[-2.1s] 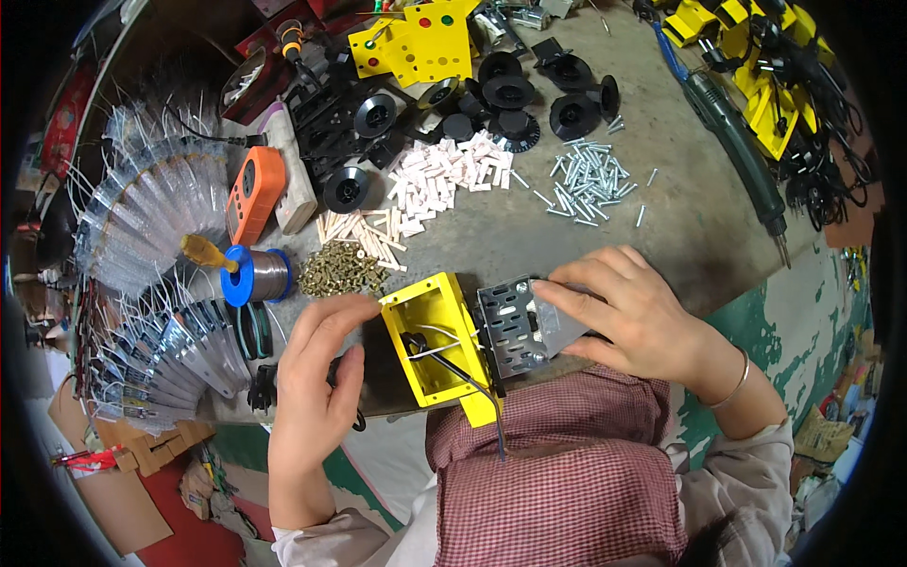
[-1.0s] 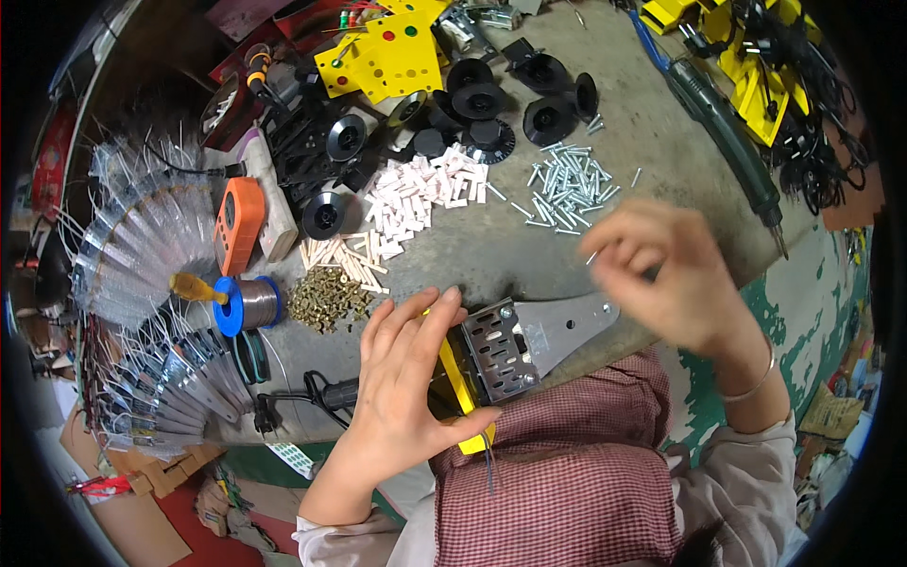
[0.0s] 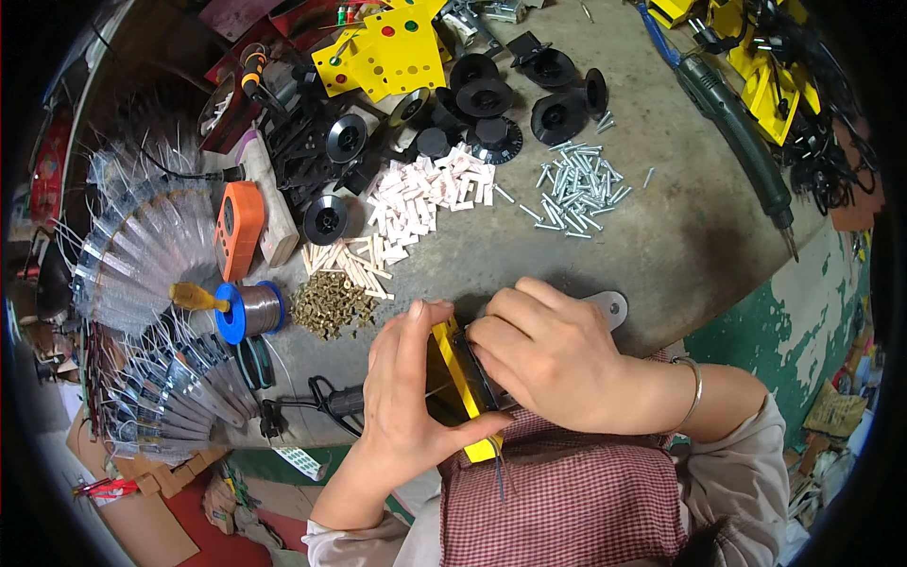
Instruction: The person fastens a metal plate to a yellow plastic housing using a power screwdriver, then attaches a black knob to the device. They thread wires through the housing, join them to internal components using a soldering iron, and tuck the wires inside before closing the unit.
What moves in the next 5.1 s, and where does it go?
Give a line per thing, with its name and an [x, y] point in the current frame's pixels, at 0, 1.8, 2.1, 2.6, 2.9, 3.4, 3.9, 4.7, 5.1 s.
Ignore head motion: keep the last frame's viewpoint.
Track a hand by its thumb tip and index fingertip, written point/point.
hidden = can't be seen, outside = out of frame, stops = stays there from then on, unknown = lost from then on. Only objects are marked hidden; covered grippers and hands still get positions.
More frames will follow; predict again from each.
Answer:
yellow plastic housing with black handle and cord: [453, 376] [466, 391] [465, 391] [464, 387] [467, 389] [463, 384] [463, 387] [460, 381] [435, 368]
dark green power screwdriver: [738, 137] [729, 261] [641, 240] [638, 241] [639, 243] [634, 236] [622, 234] [743, 149] [745, 179]
left hand: [506, 419]/[415, 295] [494, 393]/[473, 326] [494, 393]/[472, 314] [498, 393]/[458, 297] [500, 394]/[462, 298] [500, 390]/[450, 294] [504, 396]/[448, 298] [515, 436]/[472, 354] [484, 430]/[468, 389]
right hand: [491, 349]/[491, 337] [838, 181]/[752, 114] [720, 180]/[668, 163] [718, 192]/[667, 176] [717, 195]/[668, 182] [709, 189]/[661, 181] [704, 185]/[657, 185] [749, 189]/[759, 122] [660, 184]/[654, 169]

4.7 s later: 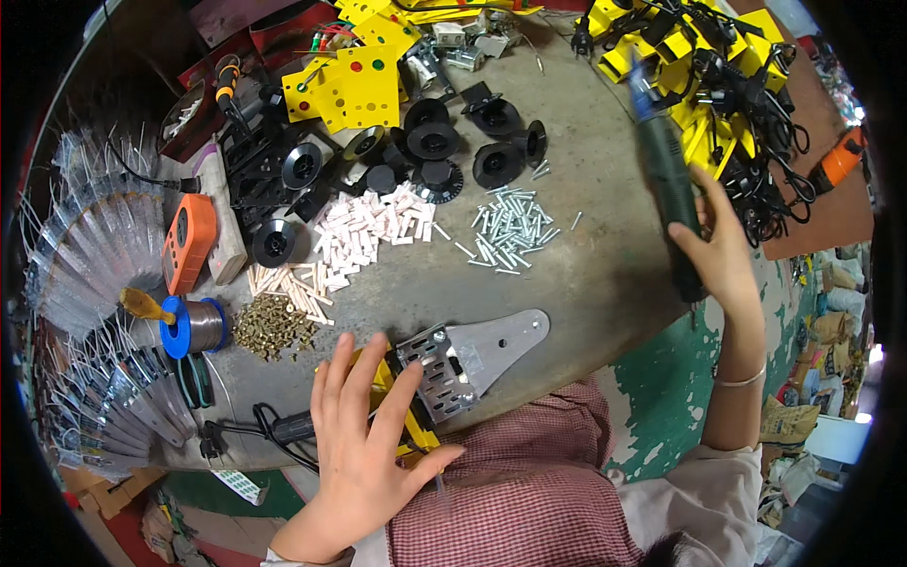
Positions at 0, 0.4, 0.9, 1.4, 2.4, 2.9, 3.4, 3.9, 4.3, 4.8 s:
yellow plastic housing with black handle and cord: [400, 401] [375, 390] [372, 385] [373, 383] [369, 379] [381, 388] [373, 384] stops
dark green power screwdriver: [672, 191] [668, 217] [668, 217] [668, 217] [674, 188] [617, 315] [598, 323] [597, 323] [592, 326] [591, 335]
silver screw: [577, 220] [570, 231] [513, 320] [442, 416] hidden hidden hidden hidden hidden hidden
left hand: [455, 454]/[412, 374] [425, 449]/[410, 406] [437, 434]/[409, 380] [442, 435]/[426, 390] [444, 416]/[465, 369] [450, 433]/[408, 391] [446, 429]/[416, 383] [446, 429]/[426, 389] stops
right hand: [678, 227]/[692, 168] [592, 224]/[587, 210] [470, 398]/[475, 389] [464, 417]/[456, 405] [677, 207]/[685, 166] [691, 269]/[642, 245] [668, 275]/[620, 260] [668, 273]/[621, 264] [666, 277]/[620, 272] [668, 284]/[621, 280]

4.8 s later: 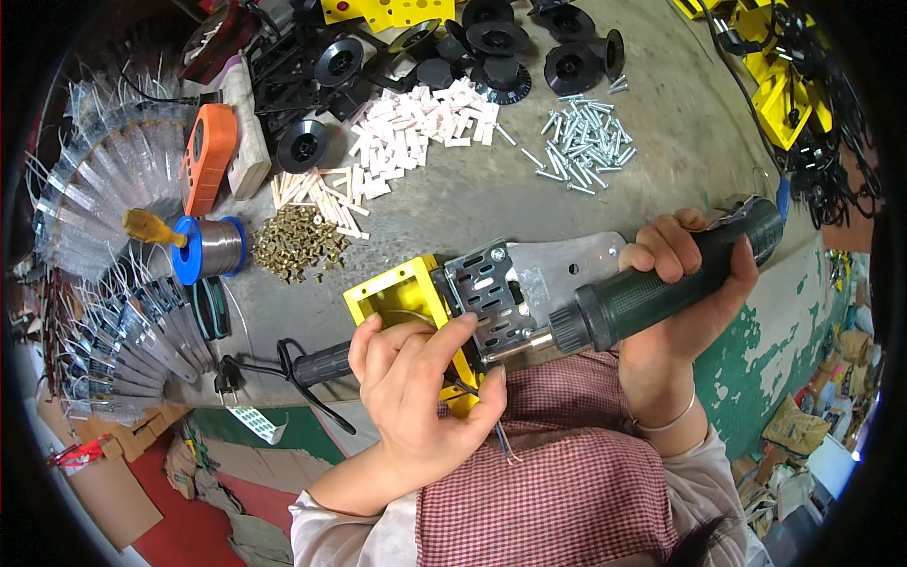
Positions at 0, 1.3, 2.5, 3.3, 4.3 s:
yellow plastic housing with black handle and cord: [405, 315] [425, 320] [415, 318] [399, 373] [480, 325]
metal plate with perforated guard: [524, 283] [537, 296] [535, 291] [529, 318] [560, 309]
dark green power screwdriver: [663, 282] [652, 187] [640, 162] [747, 144] [747, 144]
silver screw: hidden hidden hidden [621, 153] [561, 276]
left hand: [491, 371]/[467, 320] [502, 372]/[481, 333] [496, 382]/[469, 335] [335, 431]/[317, 397] [525, 364]/[500, 249]
right hand: [748, 239]/[703, 222] [723, 132]/[676, 127] [712, 89]/[659, 94] [648, 179]/[648, 166] [583, 283]/[592, 269]

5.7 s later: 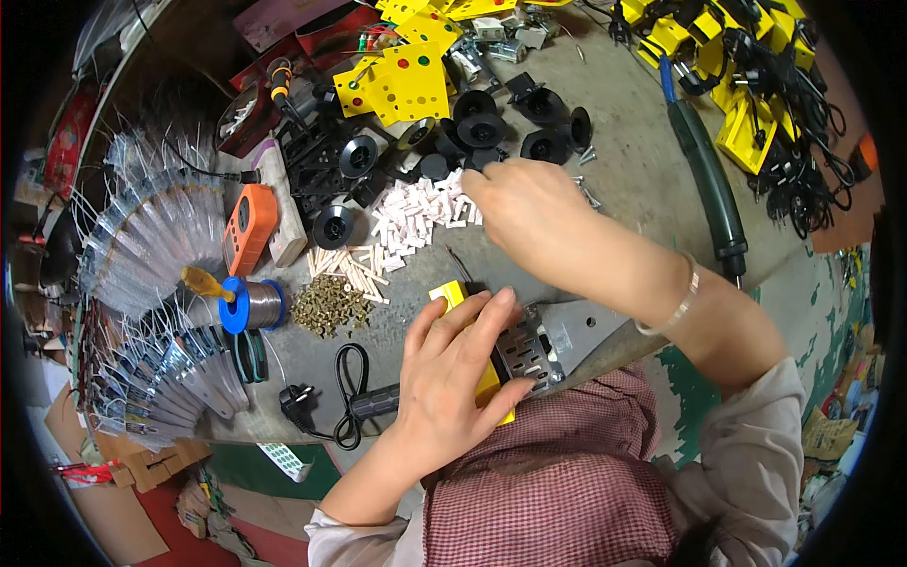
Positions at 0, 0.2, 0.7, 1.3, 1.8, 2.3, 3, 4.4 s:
yellow plastic housing with black handle and cord: [475, 366] [480, 370] [478, 380] [476, 376] [451, 324] [452, 328] [468, 357] [473, 366]
dark green power screwdriver: [709, 181] [709, 181] [709, 181] [709, 181] [709, 181] [709, 174] [654, 250] [629, 231]
left hand: [529, 385]/[499, 288] [524, 384]/[502, 284] [535, 424]/[517, 301] [526, 404]/[520, 300] [526, 395]/[515, 305] [524, 388]/[502, 297] [520, 388]/[487, 287] [513, 401]/[474, 297]
right hand: [492, 212]/[486, 196] [499, 212]/[491, 195] [576, 365]/[584, 360] [552, 404]/[549, 391] [547, 411]/[536, 389] [711, 195]/[720, 150] [706, 208]/[666, 189] [665, 186]/[631, 196]

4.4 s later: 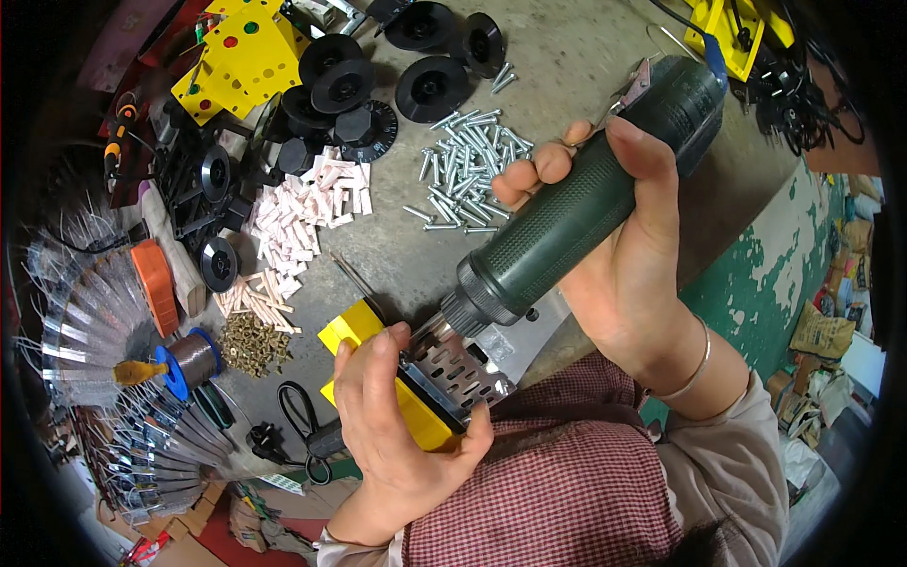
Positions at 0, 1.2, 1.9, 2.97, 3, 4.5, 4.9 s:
yellow plastic housing with black handle and cord: [404, 397] [370, 367] [364, 368] [364, 369] [364, 369] hidden [287, 543]
metal plate with perforated guard: [493, 354] [497, 315] [495, 321] [496, 321] [497, 322] hidden [203, 559]
dark green power screwdriver: [581, 206] [652, 301] [645, 310] [642, 324] [641, 326] [703, 100] [703, 100]
left hand: [469, 408]/[373, 331] [493, 409]/[475, 364] [492, 406]/[465, 359] [494, 407]/[464, 369] [494, 407]/[464, 370] unknown
right hand: [634, 115]/[579, 135] [737, 233]/[682, 204] [734, 242]/[688, 235] [742, 258]/[689, 257] [740, 261]/[687, 259] [367, 512]/[215, 422] [658, 401]/[648, 361]

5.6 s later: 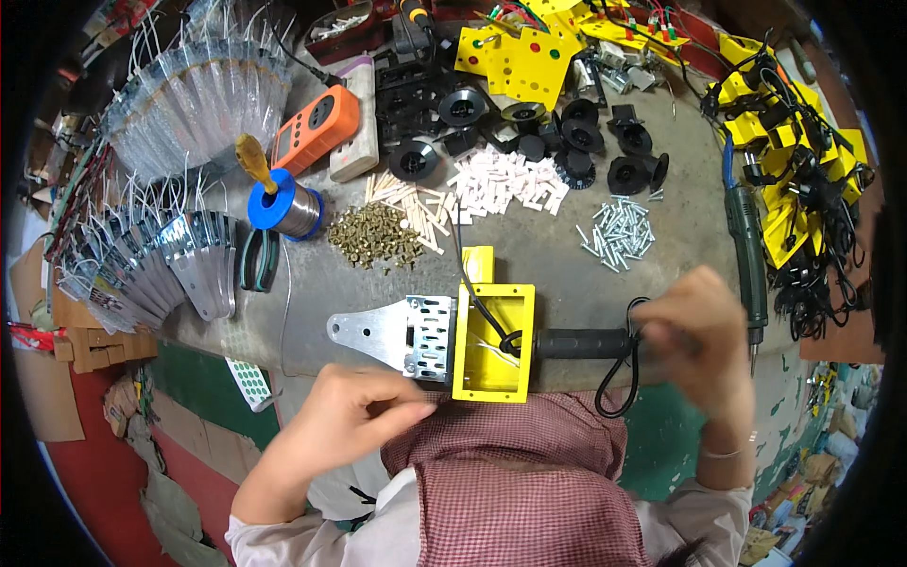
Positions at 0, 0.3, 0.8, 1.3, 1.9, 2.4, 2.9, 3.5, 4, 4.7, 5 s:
yellow cover panel with wired indicator lights: hidden hidden hidden [576, 30] [456, 287] [452, 358] [450, 359] [419, 329] [400, 330] [397, 323] [395, 321]
left hand: [425, 404]/[417, 410] [479, 361]/[474, 358] [486, 365]/[486, 345] [475, 347]/[463, 336] [453, 314]/[421, 221] [442, 355]/[446, 321] [443, 353]/[440, 328] [415, 337]/[418, 314] [498, 361]/[494, 318] [489, 342]/[493, 327] [496, 351]/[505, 336]
right hand: [649, 334]/[647, 311] [523, 337]/[532, 325] [526, 339]/[526, 319] [583, 68]/[592, 50] [531, 306]/[528, 295] [475, 314]/[483, 293] [454, 330]/[456, 310] [493, 320]/[492, 300] [510, 344]/[509, 331] [538, 348]/[535, 341] [528, 358]/[533, 353]

